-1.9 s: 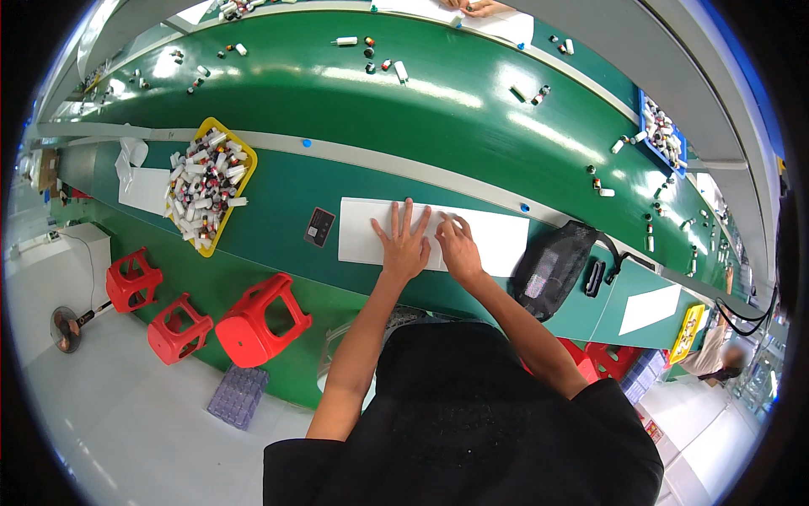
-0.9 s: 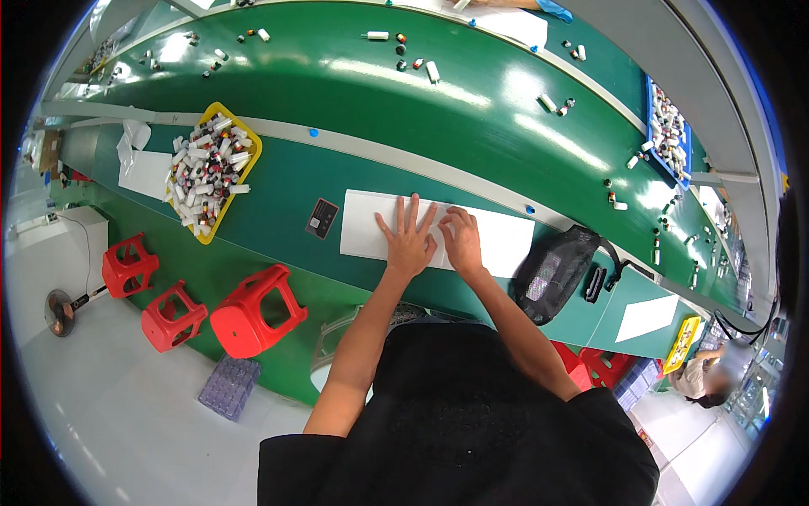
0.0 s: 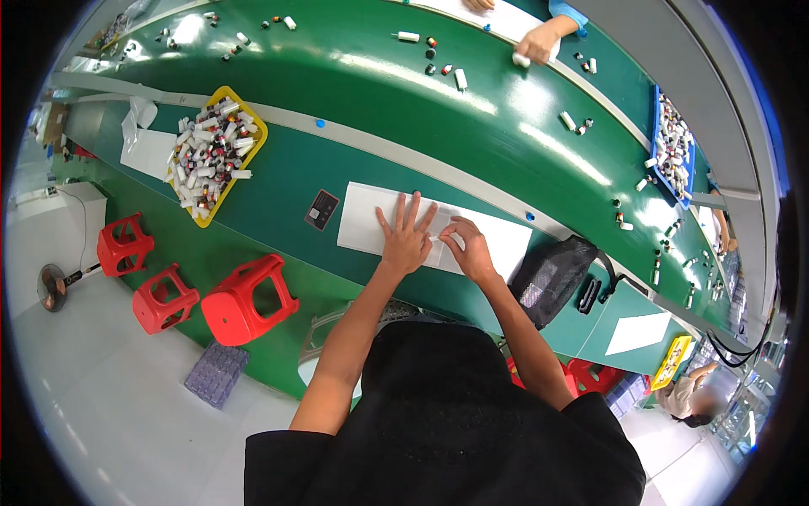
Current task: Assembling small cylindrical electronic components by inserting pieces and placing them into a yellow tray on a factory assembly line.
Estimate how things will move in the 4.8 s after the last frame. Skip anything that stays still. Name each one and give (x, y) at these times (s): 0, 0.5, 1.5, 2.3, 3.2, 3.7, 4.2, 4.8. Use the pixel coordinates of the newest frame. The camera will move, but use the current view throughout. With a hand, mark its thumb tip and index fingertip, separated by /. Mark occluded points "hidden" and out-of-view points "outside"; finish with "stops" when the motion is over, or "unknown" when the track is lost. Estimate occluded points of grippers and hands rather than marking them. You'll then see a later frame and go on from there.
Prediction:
small white sticker strips: hidden (438, 232) (490, 254) (533, 291) (525, 280) (534, 289) (525, 293) (531, 279)
left hand: (426, 236)/(435, 204) (425, 235)/(433, 203) (488, 255)/(488, 247) (527, 290)/(522, 268) (521, 287)/(521, 276) (529, 292)/(532, 271) (511, 288)/(512, 277) (484, 215)/(487, 208)
right hand: (445, 237)/(449, 232) (438, 233)/(442, 228) (489, 262)/(489, 259) (533, 307)/(557, 282) (579, 323)/(586, 320) (529, 308)/(546, 308) (529, 310)/(543, 303) (529, 290)/(536, 287)

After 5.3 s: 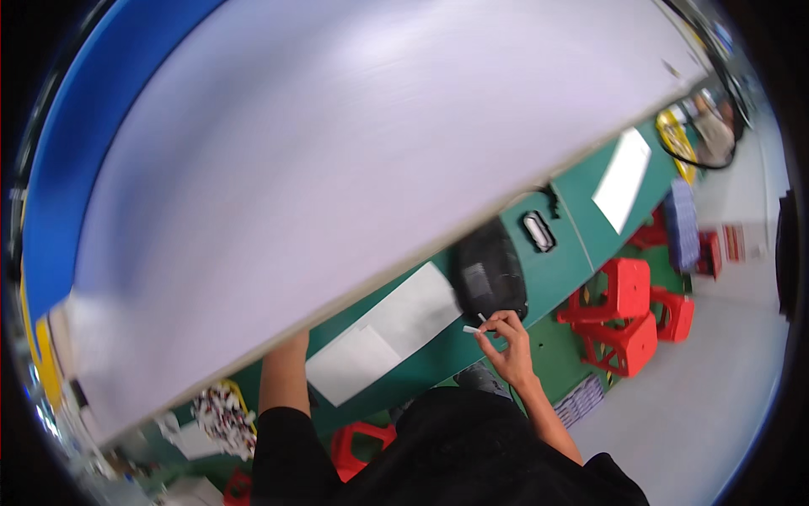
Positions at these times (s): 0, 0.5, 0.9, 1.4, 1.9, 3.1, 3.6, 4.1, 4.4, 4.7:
white cylindrical component with wired black cap: hidden (335, 214) (433, 315) (440, 407) (451, 426) (454, 450) (447, 460) (452, 455) (457, 471) (443, 456)
small white sticker strips: (471, 329) (489, 337) (507, 316) (441, 324) (435, 344) (446, 344) hidden hidden hidden hidden
left hand: (288, 238)/(288, 228) (363, 216)/(358, 208) (384, 277)/(392, 268) (406, 356)/(402, 335) (416, 365)/(413, 341) (428, 388)/(432, 369) (429, 387)/(430, 374) (439, 391)/(437, 376) (455, 417)/(453, 400) (444, 418)/(439, 405)
right hand: (481, 336)/(485, 330) (498, 344)/(503, 338) (514, 325)/(516, 323) (447, 333)/(450, 324) (450, 347)/(450, 342) (457, 353)/(459, 345) (455, 392)/(459, 382) (451, 388)/(457, 376) (459, 408)/(456, 391) (450, 405)/(449, 380)

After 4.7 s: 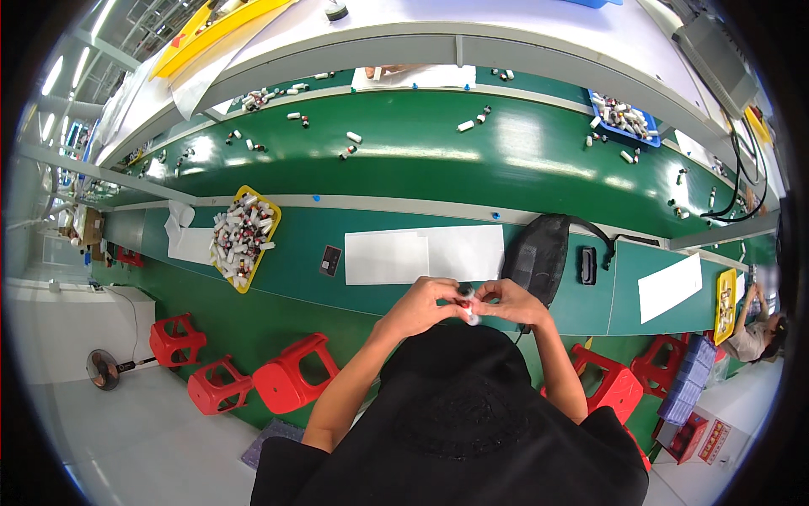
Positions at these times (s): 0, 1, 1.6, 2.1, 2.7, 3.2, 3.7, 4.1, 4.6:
white cylindrical component with wired black cap: (469, 306) hidden (530, 183) stops
white cylindrical component with wired black cap: (353, 140) hidden (487, 220) (491, 240) (492, 240) (486, 256) (483, 264) (456, 286) (398, 329)
left hand: (465, 314)/(468, 302) (377, 156)/(378, 148) (467, 245)/(468, 244) (472, 250)/(489, 258) (480, 250)/(483, 236) (476, 251)/(484, 244) (477, 254)/(483, 249) (469, 256)/(480, 257) (437, 284)/(436, 263)
right hand: (473, 314)/(478, 305) (515, 298)/(519, 292) (498, 228)/(497, 218) (503, 236)/(498, 228) (501, 244)/(498, 235) (500, 251)/(499, 239) (490, 270)/(488, 233) (477, 268)/(473, 236) (440, 271)/(431, 258)

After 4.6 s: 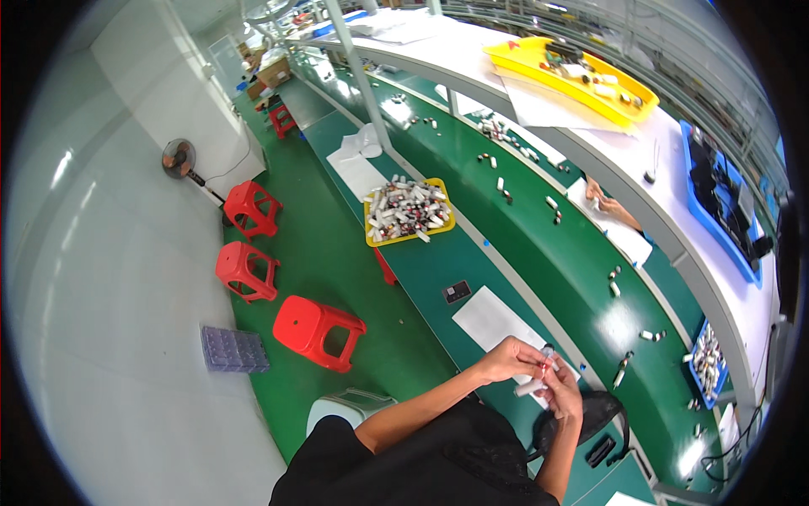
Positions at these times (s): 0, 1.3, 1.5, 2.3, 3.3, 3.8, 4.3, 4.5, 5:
white cylindrical component with wired black cap: (535, 378) (620, 355) (641, 384) stops
white cylindrical component with wired black cap: hidden hidden hidden (425, 224) (496, 322) (517, 324) (513, 310) (521, 318) (528, 320)
left hand: (541, 375)/(551, 363) (478, 364)/(481, 352) (464, 333)/(465, 326) (428, 225)/(431, 224) (498, 331)/(501, 333) (510, 335)/(523, 328) (505, 294)/(516, 298) (510, 302)/(519, 295) (518, 310)/(529, 299)
right hand: (549, 369)/(544, 357) (614, 366)/(632, 360) (563, 363)/(575, 354) (490, 357)/(506, 348) (541, 352)/(540, 356) (533, 323)/(531, 326) (528, 321)/(529, 321) (537, 333)/(535, 335) (550, 338)/(548, 341)

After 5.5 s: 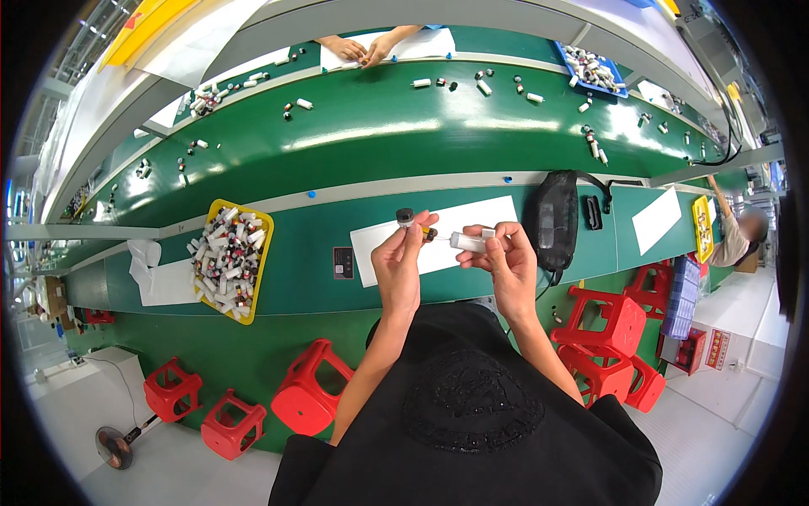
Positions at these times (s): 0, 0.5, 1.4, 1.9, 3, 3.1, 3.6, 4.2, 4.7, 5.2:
white cylindrical component with wired black cap: (449, 238) (445, 246) (453, 254) (470, 292) hidden hidden hidden hidden hidden hidden
white cylindrical component with wired black cap: hidden hidden hidden hidden hidden hidden (394, 261) (414, 253) (423, 237) (421, 238)
left hand: (417, 225)/(428, 214) (428, 229)/(442, 225) (449, 246)/(453, 233) (461, 308)/(468, 290) (254, 250)/(248, 241) (252, 243)/(249, 237) (387, 265)/(389, 260) (387, 230)/(404, 225) (406, 234)/(408, 216) (412, 233)/(413, 221)
right hand: (494, 237)/(493, 238) (479, 252)/(482, 248) (457, 256)/(465, 243) (472, 300)/(449, 299) (472, 265)/(474, 237) (471, 268)/(474, 240) (408, 255)/(405, 252) (420, 269)/(424, 258) (428, 243)/(432, 240) (428, 246)/(432, 243)

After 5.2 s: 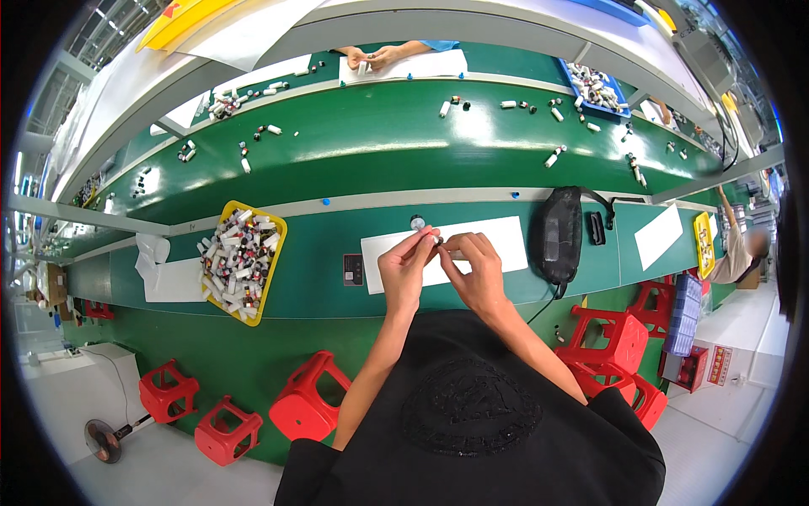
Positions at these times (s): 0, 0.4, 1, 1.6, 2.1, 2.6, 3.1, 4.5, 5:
white cylindrical component with wired black cap: (439, 243) (444, 253) (437, 278) (433, 272) (430, 269) (438, 259) (517, 247) (512, 248) (509, 247)
left hand: (430, 239)/(430, 228) (428, 245)/(432, 238) (431, 269)/(434, 270) (425, 267)/(428, 265) (422, 263)/(427, 264) (429, 250)/(433, 251) (507, 236)/(511, 236) (505, 243)/(509, 240) (502, 263)/(502, 243)
right hand: (445, 251)/(449, 248) (456, 259)/(457, 251) (454, 267)/(453, 243) (447, 255)/(447, 240) (446, 247)/(451, 245) (482, 249)/(485, 247) (544, 253)/(548, 249) (522, 256)/(526, 250) (516, 261)/(519, 247)

